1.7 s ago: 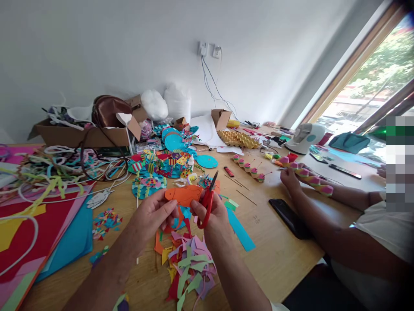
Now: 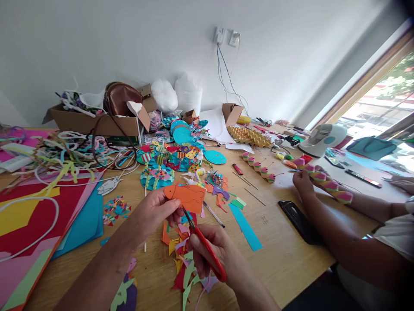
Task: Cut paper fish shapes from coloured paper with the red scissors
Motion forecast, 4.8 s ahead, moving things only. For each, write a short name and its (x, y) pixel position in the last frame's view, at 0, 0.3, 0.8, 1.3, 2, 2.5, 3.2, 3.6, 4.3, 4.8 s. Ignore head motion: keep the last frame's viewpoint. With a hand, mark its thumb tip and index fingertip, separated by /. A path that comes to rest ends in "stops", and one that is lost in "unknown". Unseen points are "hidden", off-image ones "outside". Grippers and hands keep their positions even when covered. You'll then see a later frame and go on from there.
orange paper with fish outline: (186, 197) (186, 197) (187, 197) (189, 198) (191, 201) (192, 201) (192, 203) (192, 204) (193, 207) (194, 207)
left hand: (183, 202)/(183, 211) (185, 202)/(184, 209) (185, 201)/(184, 208) (186, 203)/(184, 209) (187, 205)/(186, 212) (187, 203)/(186, 212) (189, 207)/(186, 216) (189, 207)/(186, 217) stops
right hand: (187, 231)/(189, 252) (188, 230)/(190, 251) (190, 229)/(190, 251) (190, 232)/(190, 253) (191, 235)/(194, 256) (193, 235)/(193, 255) (194, 237)/(194, 256) (195, 237)/(194, 257) (191, 238)/(197, 259) (189, 242)/(200, 260)

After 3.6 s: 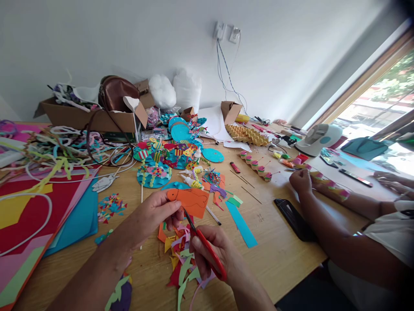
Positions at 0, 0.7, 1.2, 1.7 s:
left hand: (185, 204)/(182, 215) (184, 206)/(181, 217) (186, 208)/(182, 218) (186, 201)/(180, 203)

